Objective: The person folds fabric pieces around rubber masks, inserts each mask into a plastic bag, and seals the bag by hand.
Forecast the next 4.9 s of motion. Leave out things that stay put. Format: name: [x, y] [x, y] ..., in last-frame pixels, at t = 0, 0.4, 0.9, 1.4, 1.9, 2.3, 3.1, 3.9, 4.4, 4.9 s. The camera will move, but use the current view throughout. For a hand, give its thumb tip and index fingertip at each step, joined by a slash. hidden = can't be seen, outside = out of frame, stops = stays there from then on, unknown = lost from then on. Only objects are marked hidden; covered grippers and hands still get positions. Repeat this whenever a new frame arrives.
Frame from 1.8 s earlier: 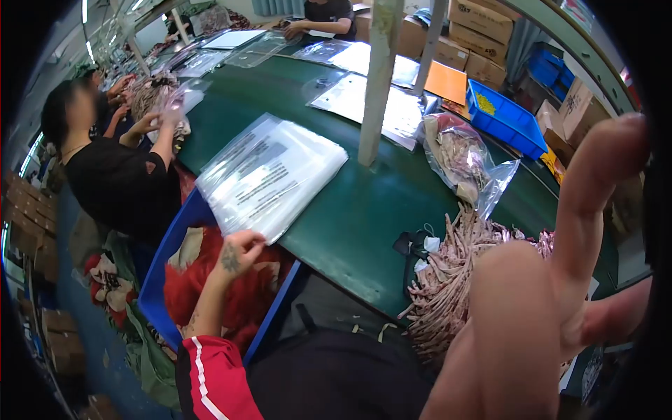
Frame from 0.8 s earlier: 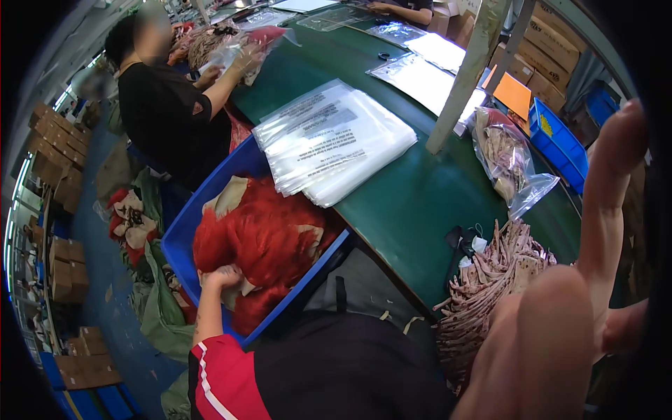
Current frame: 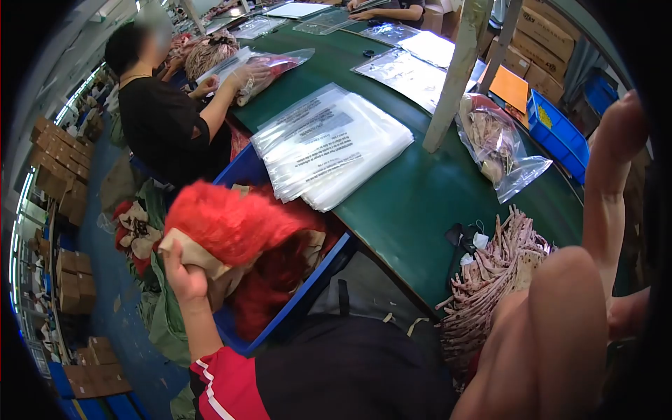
clown mask with red hair: [226, 233] [217, 205] [322, 132] [461, 145] [466, 214] [459, 193] [436, 194] [420, 200] [412, 195] [414, 198]
left hand: [177, 242]/[178, 231] [156, 226]/[159, 198] [330, 140]/[320, 107] [405, 149]/[413, 126] [482, 186]/[483, 174] [422, 160]/[430, 150] [420, 184]/[443, 183] [406, 165]/[410, 147] [402, 170]/[402, 151] [392, 180]/[388, 159]
right hand: [631, 235]/[570, 126] [640, 250]/[569, 108] [300, 255]/[280, 233] [448, 178]/[457, 165] [419, 225]/[465, 238] [382, 246]/[457, 238] [403, 272]/[435, 257] [420, 278]/[423, 255] [417, 207]/[425, 188] [413, 217]/[419, 198]

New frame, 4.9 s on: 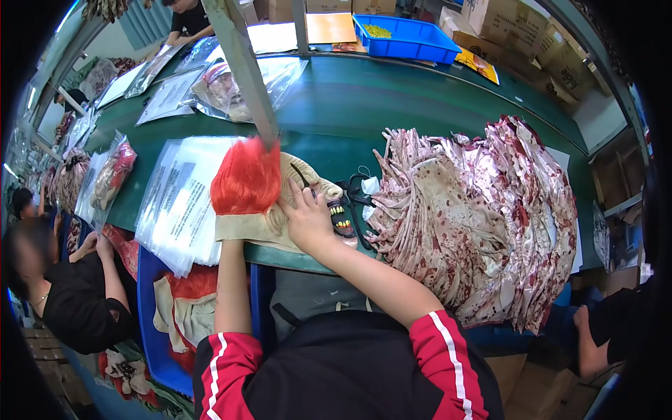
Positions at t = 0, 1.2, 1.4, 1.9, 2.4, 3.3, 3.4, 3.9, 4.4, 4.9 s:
clown mask with red hair: [273, 197] [309, 198] [322, 202] [313, 217] stops
blood-printed satin collar with elastic band: hidden [550, 191] [550, 191] [552, 183] [562, 180] [454, 214] [450, 223] [411, 245] [376, 250] [329, 194]
left hand: [253, 192]/[238, 177] [298, 213]/[299, 199] [320, 226]/[325, 215] [333, 232]/[338, 227] [365, 231]/[373, 223] [356, 172]/[385, 169] [360, 184]/[400, 177] [280, 227]/[291, 224] [262, 223]/[245, 220] [270, 168]/[268, 143]
right hand: [289, 212]/[282, 192] [317, 245]/[314, 228] [395, 261]/[386, 241] [559, 215]/[562, 200] [589, 206]/[586, 187] [535, 230]/[501, 192] [526, 225]/[488, 186] [498, 221]/[456, 216] [449, 214]/[454, 215] [376, 151]/[371, 134]

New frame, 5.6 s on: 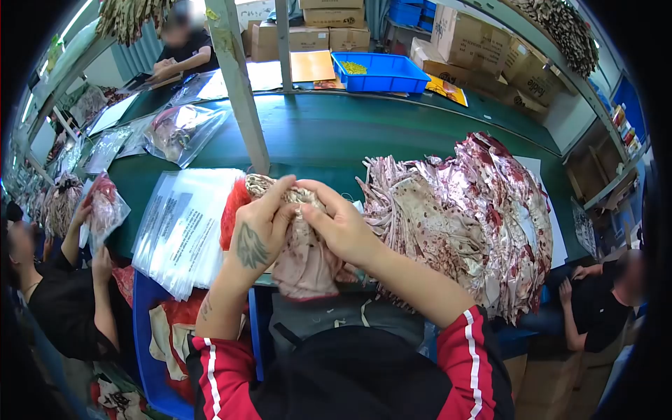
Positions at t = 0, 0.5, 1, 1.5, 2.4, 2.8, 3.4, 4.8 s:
blood-printed satin collar with elastic band: [302, 247] [288, 278] [285, 231] [290, 228] [297, 231] [305, 227] [293, 214] [293, 214]
left hand: [291, 207]/[293, 186] [303, 227]/[279, 216] [313, 169]/[277, 180] [318, 190]/[292, 195] [318, 193]/[299, 194] [332, 185]/[320, 180] [410, 193]/[409, 167] [411, 191]/[416, 185]
right hand: [303, 218]/[297, 185] [279, 259]/[276, 210] [307, 260]/[306, 241] [319, 233]/[320, 210] [331, 269]/[320, 248] [345, 277]/[337, 256] [436, 214]/[431, 201] [430, 192]/[430, 185]

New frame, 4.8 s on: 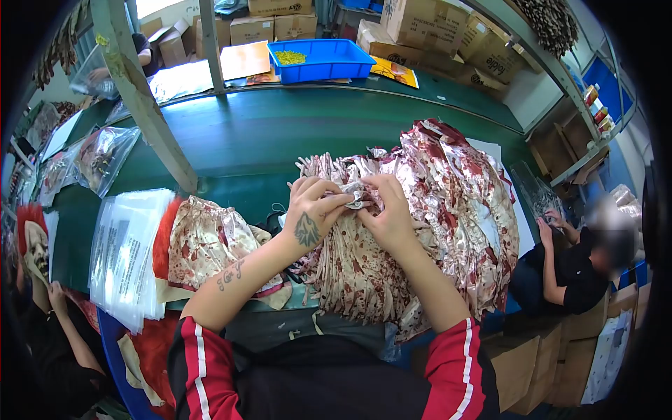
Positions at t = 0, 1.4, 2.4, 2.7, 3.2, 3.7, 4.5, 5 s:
blood-printed satin collar with elastic band: [215, 244] [215, 244] [215, 244] [234, 252] [232, 255] [229, 259] [230, 259] [199, 256]
beige fringed blood-spotted fabric: [352, 236] [307, 265] [185, 266] [204, 245] [207, 236] [200, 223] [200, 228] hidden
left hand: [341, 205]/[348, 198] [310, 271]/[306, 241] [165, 236]/[162, 223] [195, 213]/[193, 205] [205, 225]/[197, 207] [209, 221]/[188, 200] [201, 242]/[192, 231] [223, 269]/[206, 240]
right hand: [367, 204]/[365, 196] [300, 259]/[297, 249] [212, 283]/[200, 277] [226, 215]/[229, 200] [218, 231]/[220, 222] [200, 224]/[208, 222] [205, 228]/[203, 213] [194, 237]/[191, 213]

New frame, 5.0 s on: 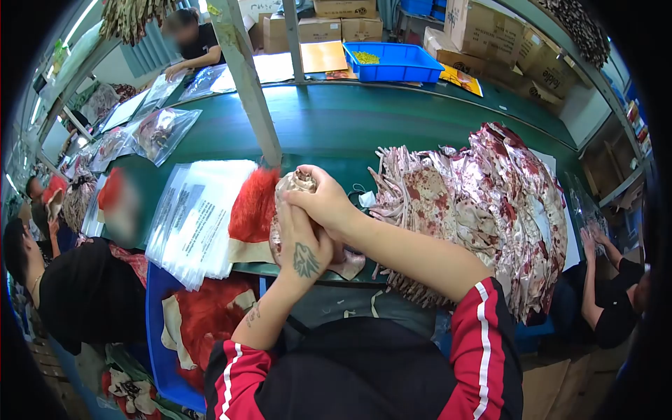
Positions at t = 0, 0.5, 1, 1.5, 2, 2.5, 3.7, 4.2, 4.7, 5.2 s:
blood-printed satin collar with elastic band: [294, 215] [274, 238] [297, 220] [321, 213] [324, 210] [312, 212] stops
clear plastic zip bag: hidden hidden hidden hidden hidden [208, 205] [204, 208] [202, 210] [211, 217] [245, 243]
left hand: [320, 227]/[311, 197] [264, 229]/[262, 191] [271, 203]/[270, 173] [322, 244]/[312, 195] [323, 239]/[315, 190] [268, 211]/[258, 183] [215, 221]/[214, 210] [185, 212]/[185, 213] [242, 224]/[240, 231] [299, 251]/[299, 239]
right hand: [295, 195]/[292, 174] [296, 205]/[296, 175] [318, 233]/[327, 220] [339, 240]/[347, 219] [344, 251]/[341, 216] [356, 255]/[359, 226] [366, 261]/[364, 250] [366, 262]/[364, 251] [298, 279]/[291, 254] [302, 266]/[299, 232]

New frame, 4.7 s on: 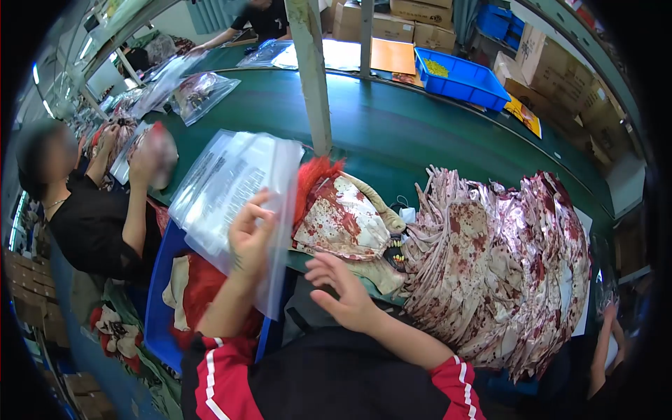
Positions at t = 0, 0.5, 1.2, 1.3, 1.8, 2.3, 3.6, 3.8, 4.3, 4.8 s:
clear plastic zip bag: [239, 210] [272, 243] [281, 231] [281, 231] [287, 238] [290, 239] [271, 270] [253, 264] [276, 249] [280, 243]
left hand: [272, 217]/[268, 223] [326, 258]/[328, 245] [318, 257]/[319, 261] [323, 255]/[322, 259] [333, 261]/[325, 268] [330, 257]/[322, 265] [269, 259]/[256, 269] [340, 273]/[329, 282] [369, 287]/[362, 287] [387, 283]/[380, 288]
right hand: [317, 287]/[316, 259] [324, 273]/[330, 238] [319, 274]/[322, 244] [319, 271]/[323, 245] [326, 273]/[331, 270] [329, 267]/[333, 274] [297, 276]/[278, 245] [264, 257]/[245, 232] [241, 214]/[230, 194] [371, 275]/[368, 269]

